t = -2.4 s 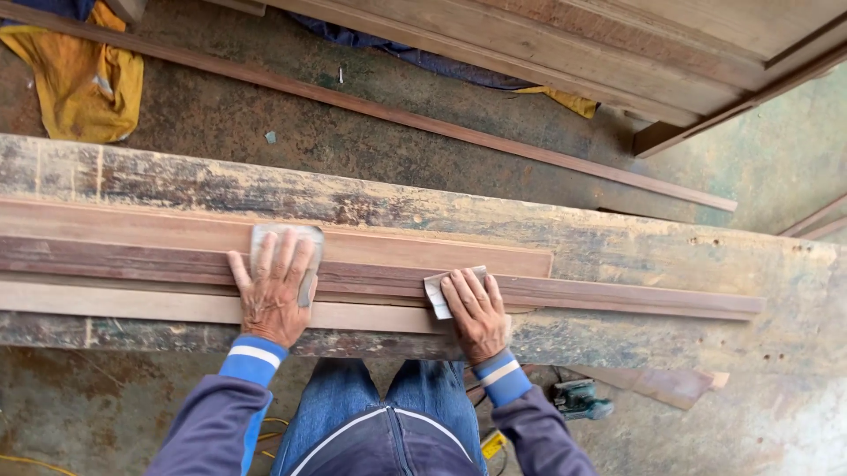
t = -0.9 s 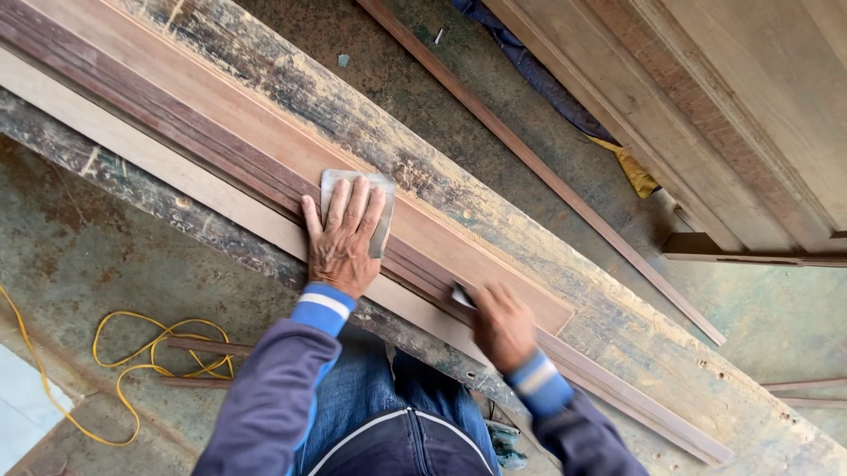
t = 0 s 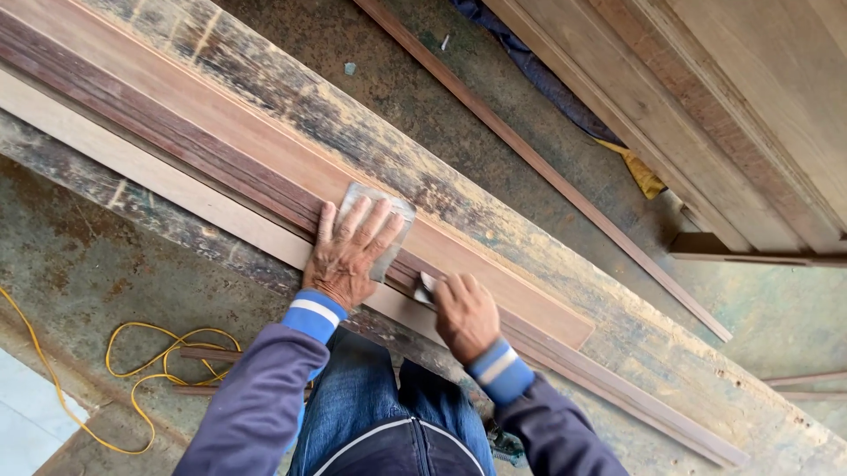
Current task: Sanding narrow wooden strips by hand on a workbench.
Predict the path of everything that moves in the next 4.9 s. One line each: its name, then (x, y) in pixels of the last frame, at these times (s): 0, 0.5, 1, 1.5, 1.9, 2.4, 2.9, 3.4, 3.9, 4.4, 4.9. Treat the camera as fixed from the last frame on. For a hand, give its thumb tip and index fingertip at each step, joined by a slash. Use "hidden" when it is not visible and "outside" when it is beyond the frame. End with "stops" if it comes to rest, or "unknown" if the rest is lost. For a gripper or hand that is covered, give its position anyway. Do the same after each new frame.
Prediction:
large gray sandpaper pad: (375, 227) (374, 228) (369, 230) (372, 235) (373, 237) (354, 220) (333, 203) (315, 182) (308, 178) stops
small folded sandpaper piece: (429, 288) (516, 340) (576, 371) (645, 402) (601, 398) (505, 349) (407, 290) (344, 250) (343, 241) (501, 335) (556, 365)
bundle of long dark wooden strips: (324, 222) (386, 264) (415, 277) (429, 287) (425, 288) (386, 269) (357, 249) (331, 228) (340, 226) (389, 259) (397, 266)
left hand: (370, 263)/(398, 216) (383, 267)/(402, 221) (398, 251)/(391, 213) (399, 255)/(395, 219) (399, 256)/(396, 221) (364, 237)/(368, 202) (339, 228)/(348, 190) (300, 228)/(328, 173) (318, 214)/(333, 172) stops
right hand: (450, 293)/(449, 289) (532, 343)/(525, 330) (587, 373)/(582, 371) (657, 405)/(655, 399) (608, 406)/(607, 392) (519, 359)/(513, 346) (424, 296)/(413, 283) (369, 259)/(360, 253) (362, 257)/(351, 237) (491, 326)/(522, 325) (539, 358)/(559, 348)

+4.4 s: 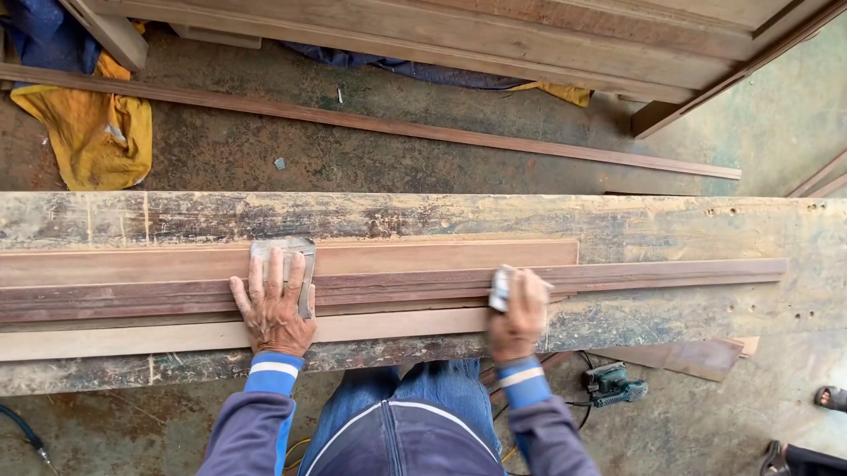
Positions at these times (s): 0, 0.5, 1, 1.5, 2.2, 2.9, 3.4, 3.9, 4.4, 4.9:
large gray sandpaper pad: (283, 270) (281, 270) (276, 270) (475, 274) (530, 297) (682, 283) (681, 287) (645, 295) (594, 291) (516, 264)
small folded sandpaper piece: (510, 288) (572, 283) (637, 273) (750, 282) (782, 265) (789, 264) (790, 266) (793, 266) (792, 261) (633, 293)
bundle of long dark wooden strips: (384, 287) (395, 288) (418, 291) (507, 293) (507, 295) (530, 289) (558, 291) (581, 291) (534, 292) (522, 293)
left hand: (311, 288)/(300, 256) (309, 287)/(299, 256) (312, 287)/(303, 256) (487, 294)/(493, 262) (514, 318)/(555, 293) (656, 295)/(715, 287) (659, 300)/(710, 290) (621, 308)/(676, 295) (570, 308)/(623, 292) (520, 288)/(528, 255)
right hand: (500, 286)/(519, 270) (555, 287)/(565, 269) (622, 277)/(639, 260) (718, 287)/(728, 268) (763, 268)/(777, 254) (768, 270)/(784, 255) (773, 270)/(784, 256) (772, 273)/(787, 257) (770, 271)/(785, 255) (635, 310)/(634, 281)

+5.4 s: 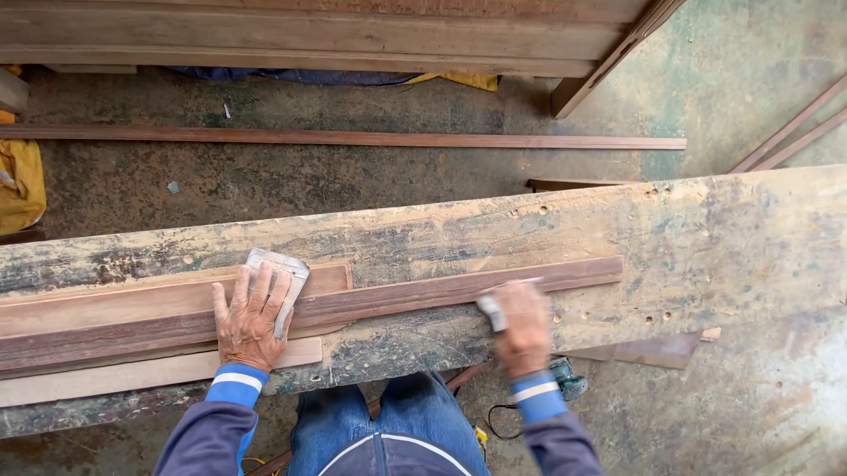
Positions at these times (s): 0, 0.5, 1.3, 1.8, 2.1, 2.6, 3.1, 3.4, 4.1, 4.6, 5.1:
large gray sandpaper pad: (275, 286) (274, 283) (273, 288) (274, 289) (274, 286) (270, 283) (275, 278) (412, 293) (282, 326) (94, 325) (114, 307)
small folded sandpaper piece: (503, 304) (582, 277) (380, 318) (452, 313) (410, 321) (474, 293) (535, 271) (605, 252) (548, 243) (373, 294) (241, 323)
bundle of long dark wooden strips: (278, 315) (287, 315) (251, 319) (245, 322) (259, 315) (279, 308) (276, 306) (251, 307) (168, 316) (137, 326) (132, 320)
left hand: (291, 308)/(287, 275) (290, 305)/(287, 274) (287, 309)/(282, 279) (284, 309)/(283, 276) (287, 310)/(286, 278) (285, 302)/(283, 272) (288, 299)/(285, 269) (398, 317)/(436, 293) (290, 342)/(287, 300) (133, 329)/(90, 303) (149, 348)/(113, 297)
right hand: (504, 306)/(503, 286) (576, 283)/(571, 260) (386, 326)/(374, 302) (453, 311)/(442, 297) (416, 334)/(398, 309) (488, 306)/(471, 280) (536, 279)/(521, 255) (587, 255)/(599, 239) (529, 247)/(527, 233) (388, 304)/(354, 284) (252, 332)/(215, 312)

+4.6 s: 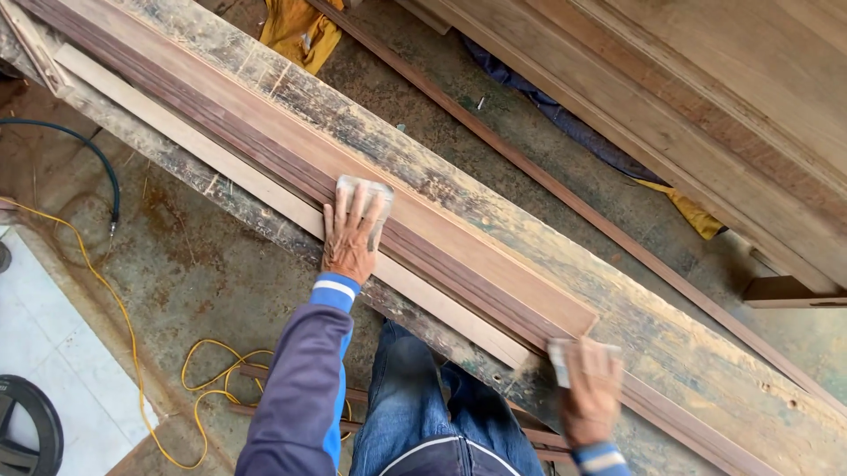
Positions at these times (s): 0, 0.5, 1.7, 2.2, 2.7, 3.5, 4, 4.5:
large gray sandpaper pad: (361, 209) (375, 204) (422, 247) (265, 192) (26, 108) (332, 182) (331, 181) (346, 182)
small folded sandpaper piece: (577, 361) (475, 301) hidden hidden (545, 281) (507, 326) (476, 301) (442, 273)
bundle of long dark wooden strips: (390, 235) (385, 226) (338, 197) (391, 200) (425, 202) (364, 217) (363, 215) (373, 219)
left hand: (374, 230)/(378, 194) (364, 248)/(390, 201) (411, 280)/(430, 241) (219, 418)/(165, 430) outside (350, 213)/(341, 165) (349, 201)/(338, 161) (345, 211)/(363, 166)
right hand: (578, 376)/(572, 342) (468, 311)/(467, 279) unknown

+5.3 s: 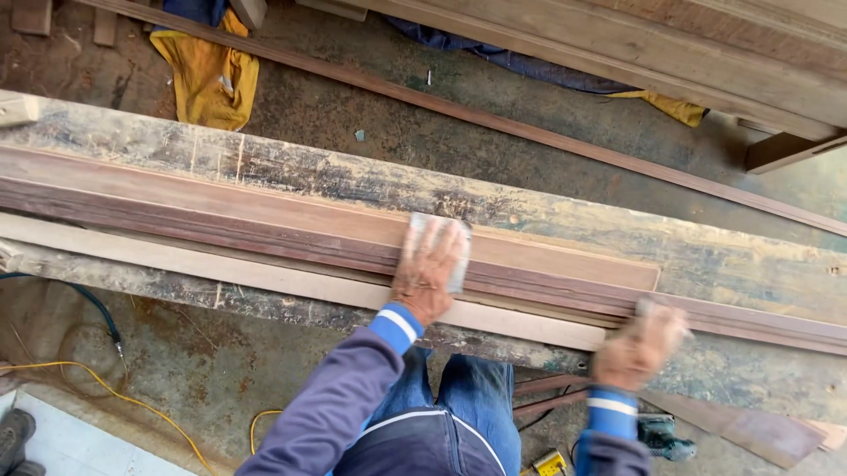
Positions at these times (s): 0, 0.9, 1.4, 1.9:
large gray sandpaper pad: (438, 249) (461, 250) (460, 257) (459, 259)
small folded sandpaper piece: (659, 319) (797, 328) (731, 337) (774, 342)
bundle of long dark wooden strips: (430, 268) (587, 299) (573, 304) (576, 306)
left hand: (453, 273)/(461, 233) (477, 273)/(485, 236) stops
right hand: (644, 317)/(649, 298) (778, 323)/(777, 307) (721, 335)/(717, 321) (753, 341)/(758, 325)

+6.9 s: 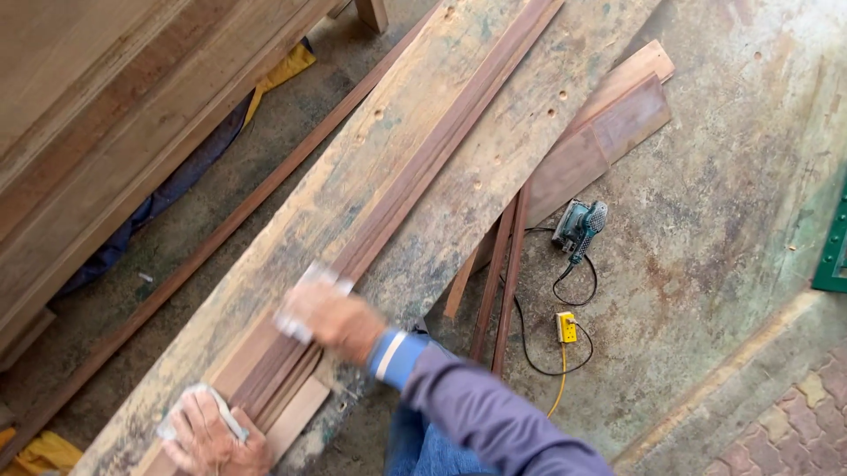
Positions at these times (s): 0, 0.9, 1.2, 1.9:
large gray sandpaper pad: (201, 416) (275, 397) (285, 388) (351, 334)
small folded sandpaper piece: (311, 301) hidden hidden (482, 150)
bundle of long dark wooden strips: (357, 258) outside (231, 472) (340, 373)
left hand: (241, 405)/(203, 388) (310, 392)/(265, 377) (324, 373)/(268, 374) (375, 315)/(339, 310)

